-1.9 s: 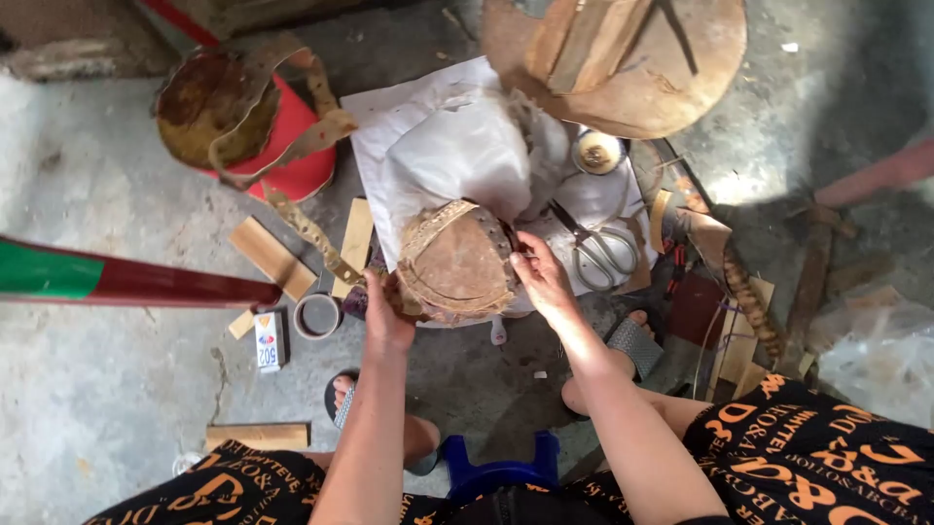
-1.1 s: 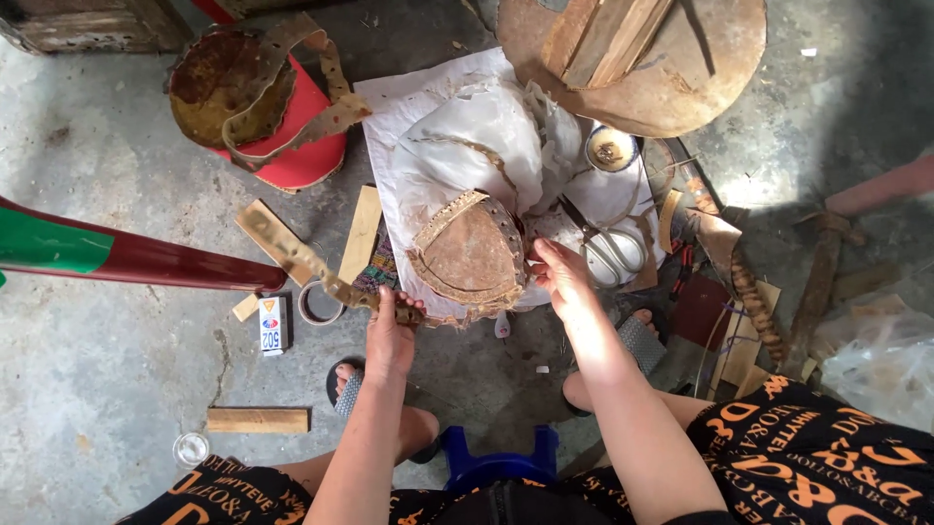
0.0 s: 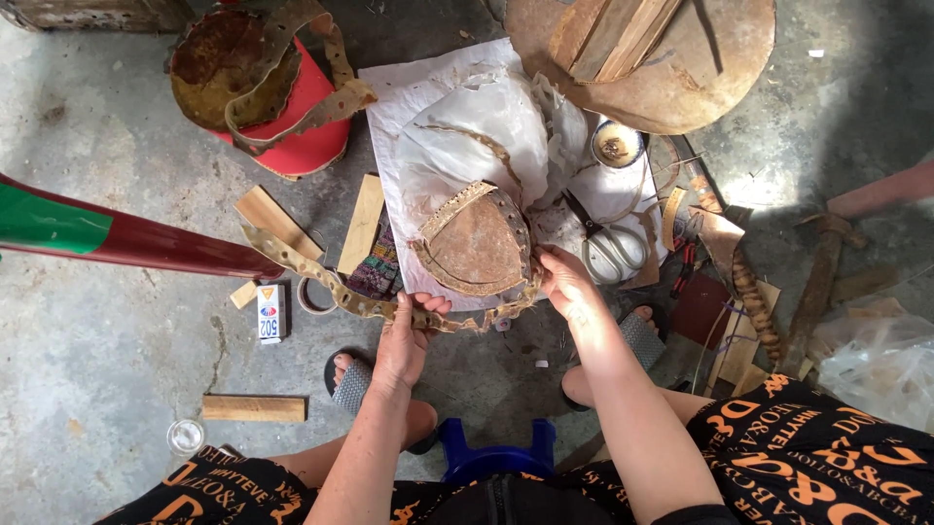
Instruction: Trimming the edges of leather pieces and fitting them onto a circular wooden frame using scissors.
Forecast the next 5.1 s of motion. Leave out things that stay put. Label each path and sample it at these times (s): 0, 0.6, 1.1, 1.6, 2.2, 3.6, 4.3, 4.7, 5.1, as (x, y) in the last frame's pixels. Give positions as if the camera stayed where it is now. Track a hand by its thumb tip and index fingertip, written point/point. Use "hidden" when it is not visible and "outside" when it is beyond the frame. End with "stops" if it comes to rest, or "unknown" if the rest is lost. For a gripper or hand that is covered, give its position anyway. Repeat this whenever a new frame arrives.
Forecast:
long perforated leather strip: (470, 322) (477, 318) (482, 315) (514, 306) (520, 362) (522, 296) (528, 284) (497, 189) (506, 166)
left hand: (399, 293)/(426, 297) (429, 295)/(443, 300) (440, 314)/(450, 296) (445, 305)/(452, 288) (477, 342)/(492, 330) (467, 306)/(469, 288) (449, 278)/(459, 268) (476, 190)/(474, 179) (489, 162)/(487, 151)
right hand: (535, 250)/(536, 247) (542, 235)/(546, 238) (536, 237)/(541, 235) (566, 234)/(564, 224) (575, 219)/(566, 211) (598, 209)/(618, 201) (634, 185)/(653, 176) (669, 150)/(660, 151) (592, 269)/(610, 245)

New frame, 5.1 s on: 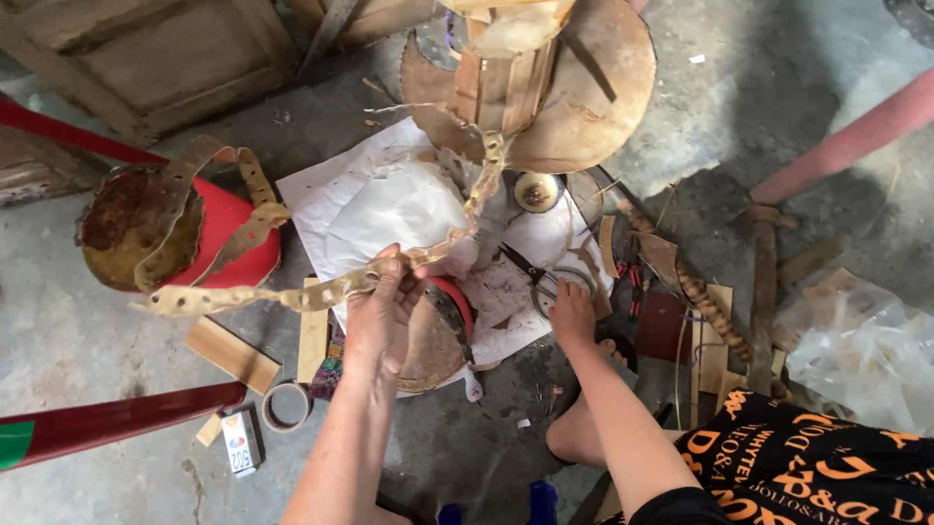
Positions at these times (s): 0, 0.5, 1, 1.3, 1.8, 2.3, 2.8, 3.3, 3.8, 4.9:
long perforated leather strip: (416, 258) (426, 241) (458, 236) (467, 246) (518, 282) (515, 286) (513, 289) (510, 290) (510, 291) (523, 303)
large metal scissors: (540, 277) (557, 292) (547, 362) (533, 372) (543, 363) (537, 366) (535, 375) (535, 368) (533, 374) (547, 371)
left hand: (395, 261)/(395, 248) (395, 256)/(393, 238) (428, 265)/(425, 248) (447, 274)/(441, 257) (506, 308)/(499, 291) (499, 310)/(494, 294) (491, 315)/(488, 300) (483, 320)/(483, 308) (482, 319)/(479, 308) (501, 333)/(505, 319)
right hand: (551, 308)/(562, 280) (548, 300)/(546, 329) (555, 416)/(522, 364) (539, 452)/(507, 388) (528, 426)/(525, 370) (532, 417)/(521, 372) (551, 443)/(514, 380) (538, 380)/(519, 374) (523, 436)/(514, 379) (542, 422)/(533, 399)

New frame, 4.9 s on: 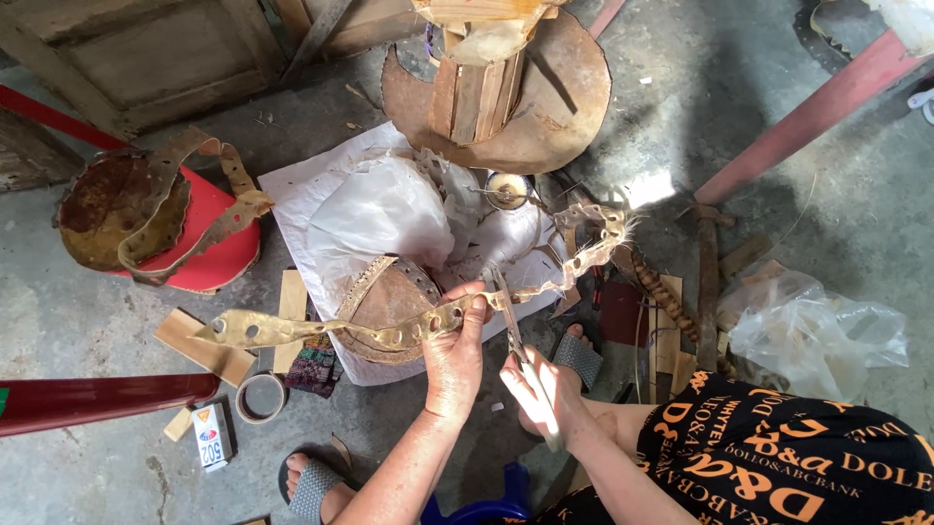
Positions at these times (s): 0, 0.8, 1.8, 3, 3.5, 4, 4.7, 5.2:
long perforated leather strip: (496, 299) (515, 315) hidden (521, 311) (541, 254) (507, 173) (419, 199) (418, 233)
short perforated leather strip: hidden hidden (198, 345) (205, 426) stops
large metal scissors: (520, 350) (530, 357) (553, 306) (599, 275) stops
left hand: (478, 301)/(481, 290) (504, 313)/(510, 304) (304, 271)/(290, 258) (232, 340)/(221, 325) (325, 322)/(320, 292) (335, 290)/(328, 242) (318, 309)/(330, 285) (331, 314)/(339, 293)
right hand: (515, 397)/(507, 375) (524, 340)/(519, 358) (531, 301)/(546, 294) (547, 325)/(549, 310) (557, 269)/(554, 272) (443, 210)/(431, 204) (410, 221)/(406, 219) (420, 236)/(421, 240)

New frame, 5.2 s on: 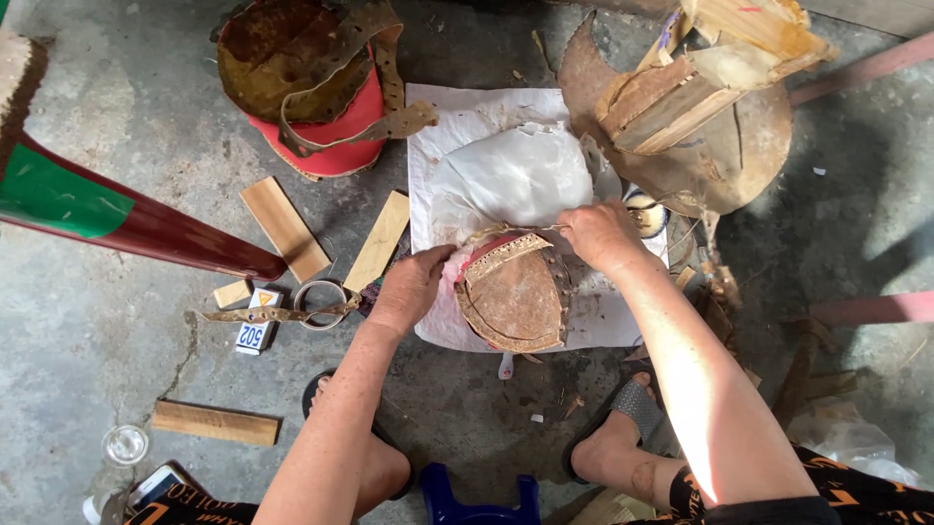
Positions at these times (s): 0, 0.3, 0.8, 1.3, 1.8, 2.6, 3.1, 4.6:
long perforated leather strip: (562, 226) (556, 221) (657, 311) (613, 351) (572, 363) (566, 327) (566, 325) (544, 350)
left hand: (440, 266)/(456, 248) (430, 247)/(442, 221) (478, 256)/(492, 254) (536, 403)/(536, 381) (478, 370)/(496, 380) (457, 332)/(463, 333) stops
right hand: (561, 231)/(557, 233) (572, 235)/(566, 226) (630, 238)/(619, 235) (614, 280)/(600, 269) (591, 292)/(580, 287) (570, 289)/(569, 273) (581, 278)/(590, 258) (577, 242)/(576, 222)

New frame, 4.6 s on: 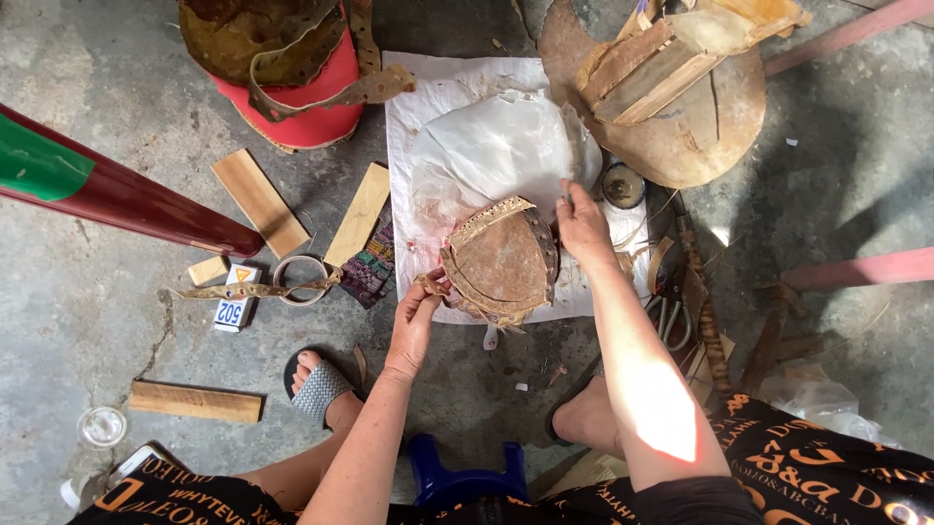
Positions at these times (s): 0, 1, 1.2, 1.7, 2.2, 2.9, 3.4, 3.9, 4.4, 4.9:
long perforated leather strip: (525, 314) (485, 189) (478, 189) (483, 188) (482, 185) (465, 204) (466, 213) stops
left hand: (441, 295)/(447, 295) (442, 289)/(447, 290) (443, 286)/(447, 288) (444, 281)/(451, 282) (443, 277)/(431, 270) (439, 264)/(444, 265) (440, 265)/(424, 235) (440, 270)/(395, 235) (438, 264)/(435, 260) (432, 262)/(429, 256)
right hand: (556, 206)/(555, 187) (526, 201)/(516, 196) (527, 204)/(517, 198) (528, 207)/(514, 199) (531, 209)/(510, 195) (529, 210)/(498, 194) (529, 211)/(496, 200) stops

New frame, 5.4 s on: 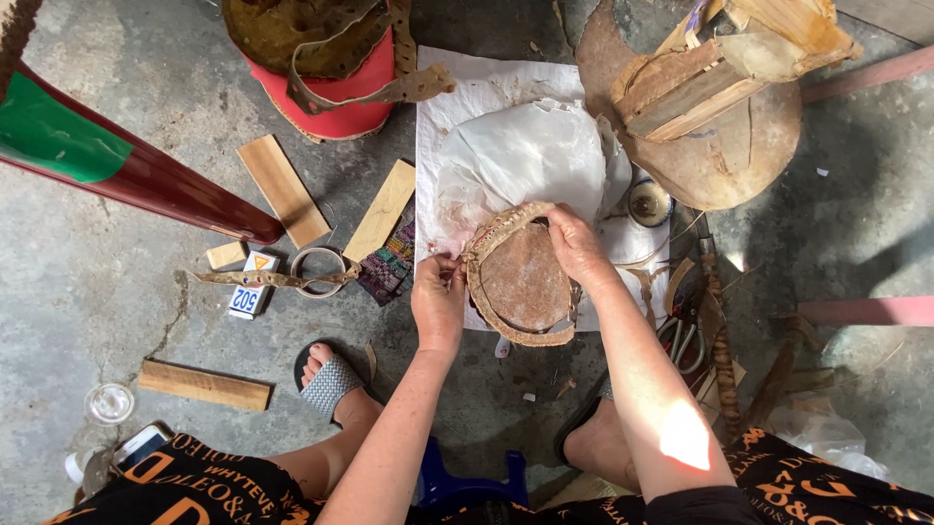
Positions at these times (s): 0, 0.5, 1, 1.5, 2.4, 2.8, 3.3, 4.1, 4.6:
long perforated leather strip: (489, 227) (497, 221) (504, 217) (508, 217) (505, 219) (504, 219) (502, 217) (499, 214) (494, 216)
short patterned rim strip: (511, 220) (479, 190) stops
left hand: (459, 264)/(454, 266) (464, 267)/(465, 251) (462, 268)/(467, 239) (459, 269)/(462, 250) (454, 273)/(462, 258) (460, 290)/(460, 250) (462, 267)/(460, 246) (458, 254)/(435, 232) (458, 250)/(443, 243)
right hand: (555, 224)/(533, 217) (552, 224)/(521, 206) (554, 231)/(526, 216) (550, 219)/(535, 205) (541, 213)/(530, 211) stops

